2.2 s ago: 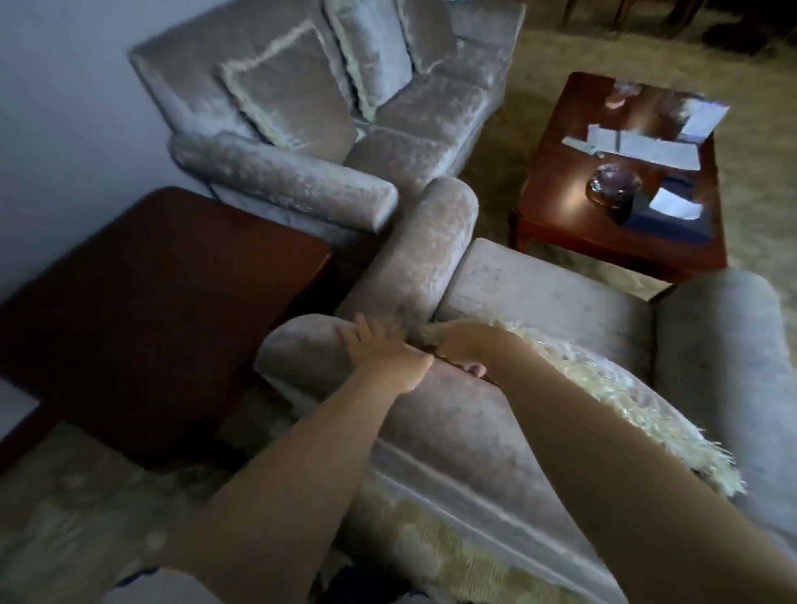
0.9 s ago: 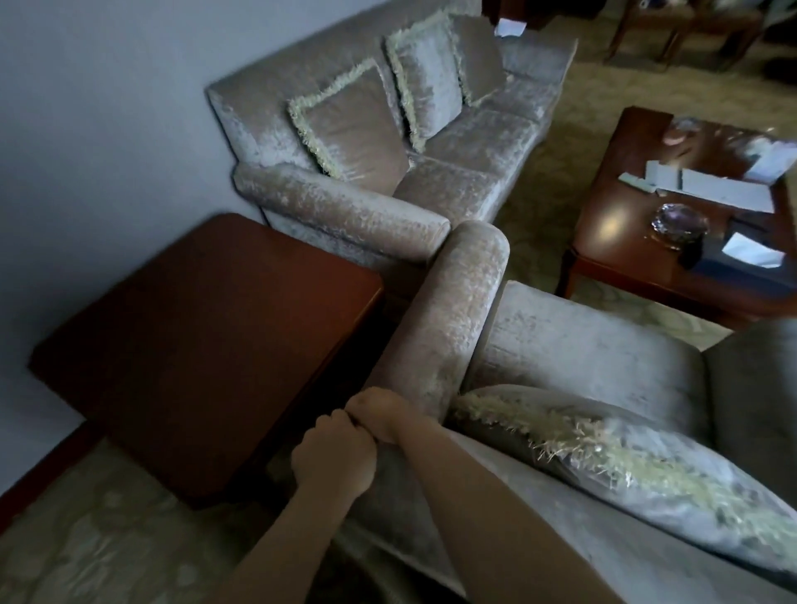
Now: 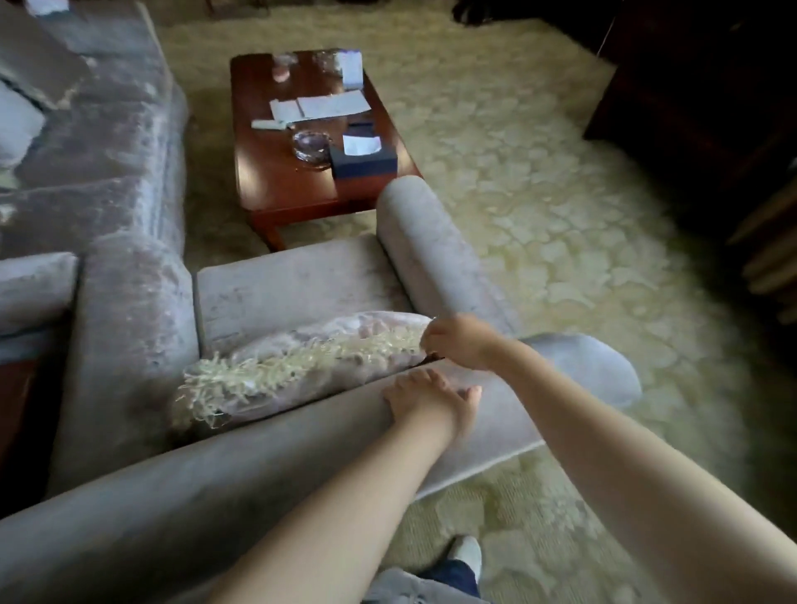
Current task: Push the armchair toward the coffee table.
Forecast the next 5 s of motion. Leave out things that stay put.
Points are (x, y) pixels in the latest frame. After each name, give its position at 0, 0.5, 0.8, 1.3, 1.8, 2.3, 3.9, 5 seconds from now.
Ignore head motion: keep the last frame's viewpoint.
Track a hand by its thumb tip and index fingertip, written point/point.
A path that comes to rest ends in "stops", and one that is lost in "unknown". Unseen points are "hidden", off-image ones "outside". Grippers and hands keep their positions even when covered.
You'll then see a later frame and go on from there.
grey velvet armchair: (293, 367) (367, 333) (365, 343) (369, 367) (320, 396) (164, 443) (287, 438) (388, 405)
left hand: (470, 383)/(420, 370) (523, 334)/(504, 351) (534, 351)/(520, 372) (545, 379)/(540, 377) (291, 430)/(262, 424) outside (317, 447)/(303, 437) (559, 405)/(531, 409)
right hand: (432, 344)/(436, 355) (542, 338)/(544, 351) (531, 357)/(538, 358) (563, 388)/(568, 378) (309, 401)/(334, 410) outside (281, 444)/(296, 461) (566, 404)/(565, 396)

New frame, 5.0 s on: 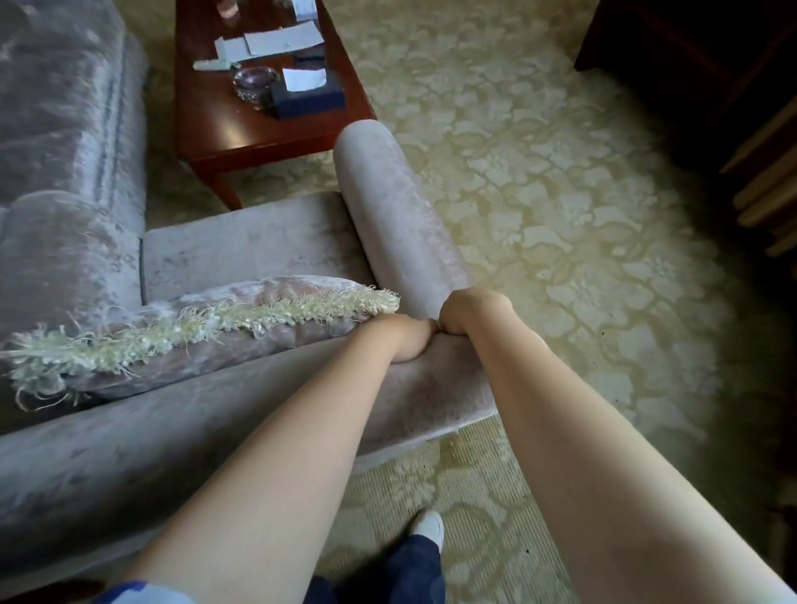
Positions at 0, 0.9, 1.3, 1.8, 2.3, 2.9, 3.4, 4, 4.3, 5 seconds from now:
grey velvet armchair: (243, 324) (171, 391) (48, 433) outside (38, 402) (103, 415) (202, 371) (262, 353) (262, 378) (162, 448)
left hand: (430, 319)/(414, 329) (169, 397)/(163, 381) outside outside outside outside (419, 374)/(394, 376) (442, 362)/(445, 363) (452, 402)/(458, 400) (20, 514)/(13, 498)
right hand: (447, 321)/(457, 316) (122, 387)/(142, 383) outside outside outside outside (442, 360)/(452, 351) (479, 363)/(487, 361) (501, 396)/(508, 389) (8, 491)/(48, 481)

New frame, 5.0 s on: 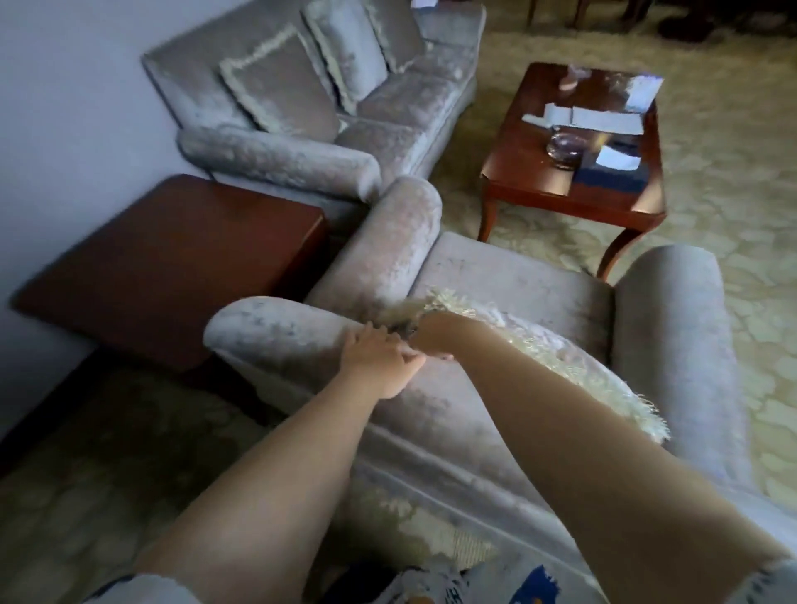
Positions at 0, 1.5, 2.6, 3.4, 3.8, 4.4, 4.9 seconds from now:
grey velvet armchair: (498, 367) (462, 347) (469, 362) (484, 371) (495, 363) (491, 357) (511, 369)
left hand: (423, 349)/(398, 337) (234, 330)/(220, 334) (745, 493)/(680, 451) (597, 439)/(568, 411) (329, 330)/(311, 325) (287, 316)/(277, 318) (412, 374)/(344, 394)
right hand: (419, 333)/(423, 341) (231, 311)/(241, 328) (783, 499)/outside (602, 426)/(601, 423) (342, 348)/(367, 354) (325, 344)/(344, 345) (535, 487)/(528, 416)

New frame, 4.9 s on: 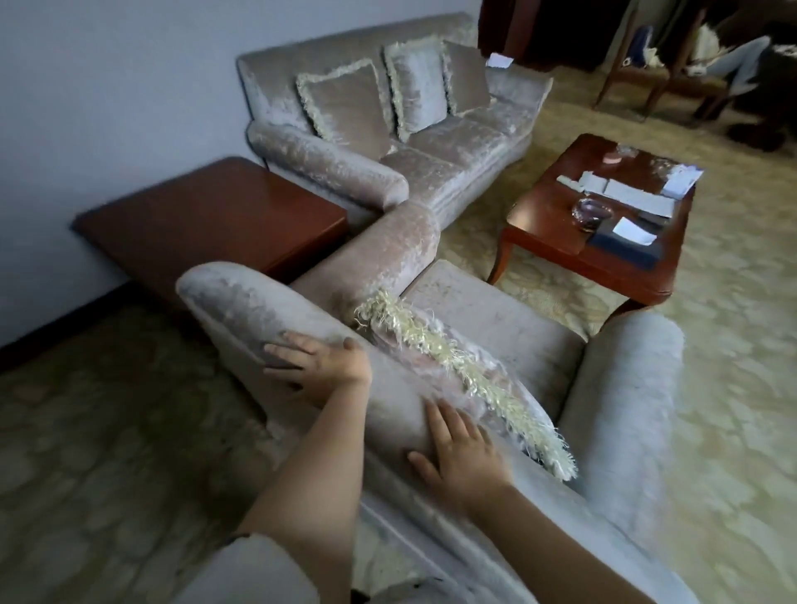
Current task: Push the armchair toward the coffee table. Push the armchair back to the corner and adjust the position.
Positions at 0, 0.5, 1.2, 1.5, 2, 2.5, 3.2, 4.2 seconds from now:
grey velvet armchair: (455, 380) (455, 380) (455, 380) (472, 398) (464, 428) (473, 433) (481, 402) (503, 397)
left hand: (344, 336)/(282, 336) (423, 391)/(352, 411) (587, 468)/(560, 472) (605, 473)/(560, 486) (570, 463)/(544, 484) (576, 467)/(565, 488) (584, 422)/(570, 440) (600, 386)/(585, 405)
right hand: (407, 447)/(427, 394) (491, 518)/(500, 439) (626, 478)/(613, 470) (628, 432)/(602, 409) (572, 444)/(586, 441) (578, 441)/(592, 442) (597, 393)/(586, 396) (621, 350)/(616, 353)

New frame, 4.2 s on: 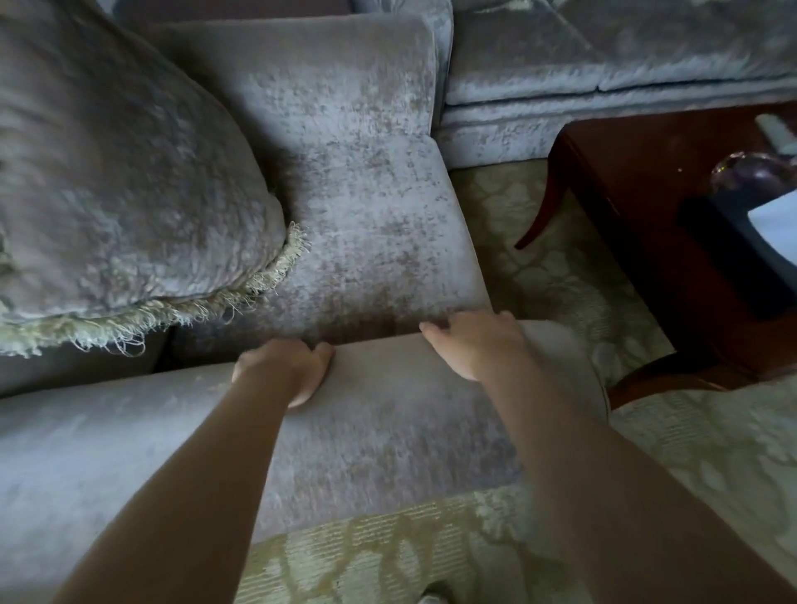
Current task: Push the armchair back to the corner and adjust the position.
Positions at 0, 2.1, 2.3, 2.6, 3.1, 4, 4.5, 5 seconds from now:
grey velvet armchair: (286, 299) (283, 306) (292, 293) (317, 295) (327, 305) (16, 211) outside outside
right hand: (422, 321)/(448, 340) (308, 364)/(327, 368) (430, 323)/(455, 334) (435, 320)/(456, 329) (440, 332)/(458, 328) outside/(57, 393) outside outside

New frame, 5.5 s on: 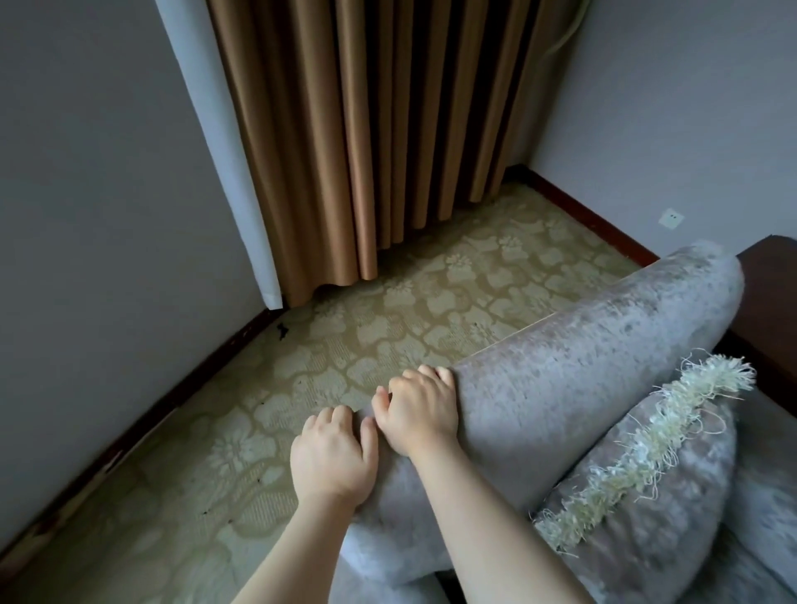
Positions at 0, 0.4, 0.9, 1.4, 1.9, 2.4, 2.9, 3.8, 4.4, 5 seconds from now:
grey velvet armchair: (610, 455) (570, 507) (540, 520) (575, 458) (569, 409) (678, 371) (716, 319) (794, 311) (710, 327) (714, 330)
left hand: (367, 416)/(351, 439) (377, 421)/(360, 422) (382, 347)/(403, 304) (491, 315)/(513, 292) (583, 249)/(618, 241) (694, 255)/(733, 252) (732, 264)/(752, 277) (729, 250)/(727, 262) (737, 246)/(714, 259) (737, 279)/(739, 292)
right hand: (382, 383)/(394, 397) (385, 389)/(396, 399) (413, 358)/(495, 366) (419, 371)/(489, 380) (575, 286)/(630, 318) (707, 267)/(728, 292) (738, 259)/(729, 293) (738, 252)/(720, 264) (713, 251)/(734, 289) (712, 268)/(702, 289)

